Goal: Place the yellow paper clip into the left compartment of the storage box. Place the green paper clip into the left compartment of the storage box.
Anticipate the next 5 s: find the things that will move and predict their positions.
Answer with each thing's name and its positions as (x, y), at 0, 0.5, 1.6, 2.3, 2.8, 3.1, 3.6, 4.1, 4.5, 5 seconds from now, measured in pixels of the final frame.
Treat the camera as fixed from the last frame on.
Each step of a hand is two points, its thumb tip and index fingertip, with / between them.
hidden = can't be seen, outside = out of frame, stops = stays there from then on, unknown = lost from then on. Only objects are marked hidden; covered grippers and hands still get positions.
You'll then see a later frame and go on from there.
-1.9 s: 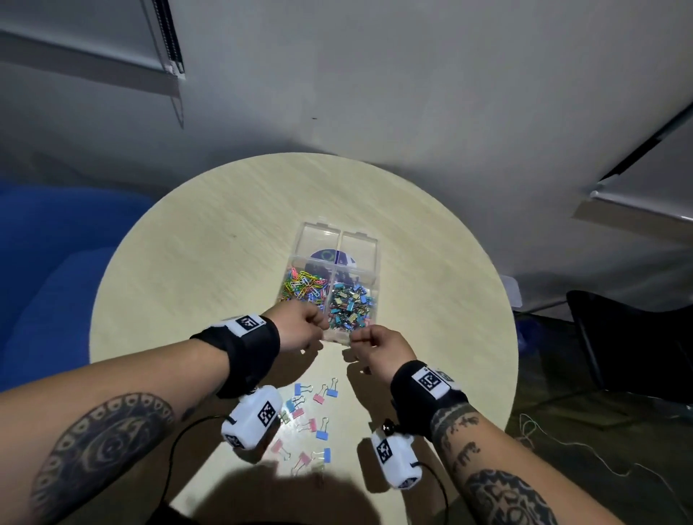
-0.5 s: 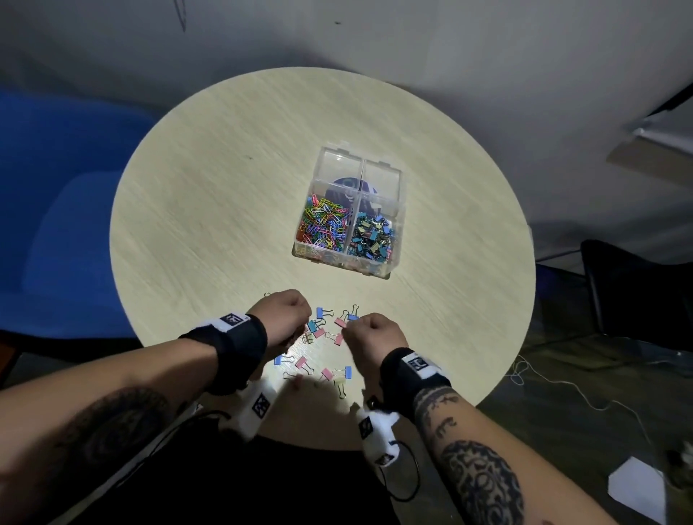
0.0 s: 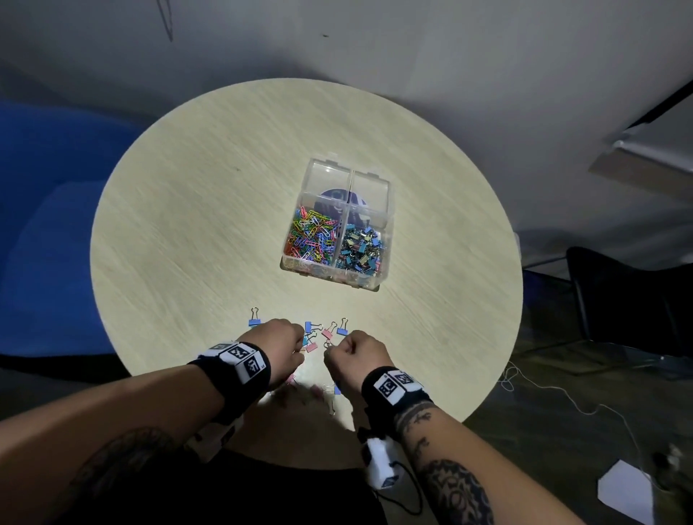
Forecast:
pink binder clip: (312, 347) (312, 347) (312, 347) (312, 347) (312, 347) (312, 347) (312, 347) (312, 347) (291, 325) hidden
left hand: (301, 349)/(295, 349) (307, 332)/(308, 326) (312, 302)/(313, 300) (352, 282)/(354, 280) (364, 222)/(365, 221) (349, 243)/(368, 240) (251, 333)/(266, 323) (251, 323)/(262, 307) (243, 322)/(249, 319) (253, 317)/(246, 319)
right hand: (337, 350)/(342, 357) (365, 321)/(363, 329) (368, 321)/(368, 326) (373, 334)/(373, 331) (378, 252)/(377, 249) (385, 258)/(376, 244) (301, 368)/(296, 350) (288, 344)/(289, 336) (288, 332)/(292, 325) (273, 325)/(276, 311)

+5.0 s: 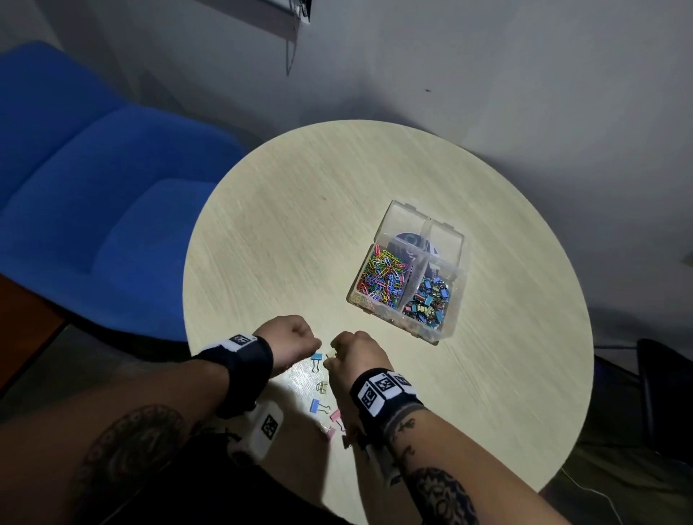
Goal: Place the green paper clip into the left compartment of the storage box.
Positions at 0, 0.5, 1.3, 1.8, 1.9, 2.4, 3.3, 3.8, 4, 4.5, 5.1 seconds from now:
left hand: (316, 345)/(309, 345) (317, 362)/(314, 356) (356, 380)/(354, 363) (369, 348)/(366, 351) (377, 337)/(380, 341) (455, 272)/(455, 278) (346, 374)/(358, 375) (318, 387)/(326, 381) (323, 371)/(318, 376) (331, 369)/(340, 383) (315, 407)/(317, 403)
right hand: (331, 357)/(335, 342) (388, 363)/(381, 361) (384, 386)/(381, 371) (422, 380)/(427, 389) (437, 371)/(440, 381) (467, 300)/(471, 297) (385, 443)/(377, 427) (390, 431)/(380, 416) (402, 441)/(389, 436) (356, 460)/(369, 441) (397, 469)/(389, 465)

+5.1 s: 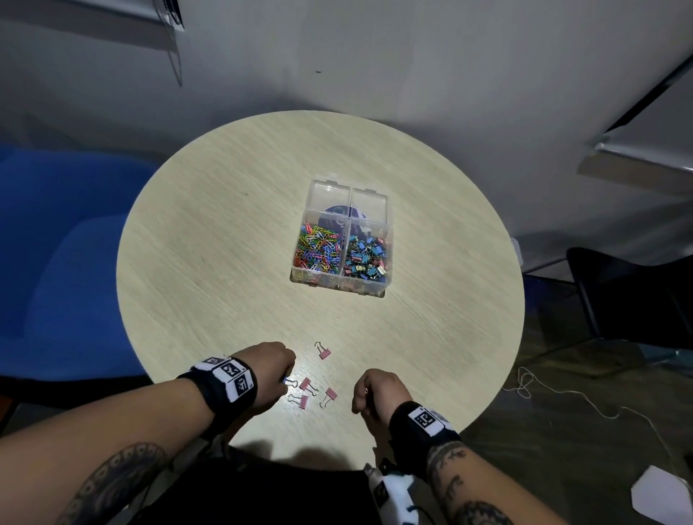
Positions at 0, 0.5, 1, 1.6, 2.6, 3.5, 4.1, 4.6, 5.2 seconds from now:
pink binder clip: (330, 395) (332, 395) (352, 357) (380, 304) hidden hidden hidden hidden hidden
left hand: (283, 383)/(283, 378) (293, 367)/(308, 373) (307, 388)/(313, 378) (328, 305)/(331, 304) (367, 240)/(379, 236) (317, 368)/(315, 365) (372, 320)/(369, 311) (321, 269)/(320, 266) (319, 277)/(317, 275)
right hand: (365, 408)/(360, 408) (330, 406)/(328, 383) (350, 380)/(354, 389) (387, 306)/(377, 306) (387, 253)/(380, 247) (330, 346)/(328, 348) (366, 305)/(355, 309) (378, 263)/(368, 258) (381, 293)/(364, 280)

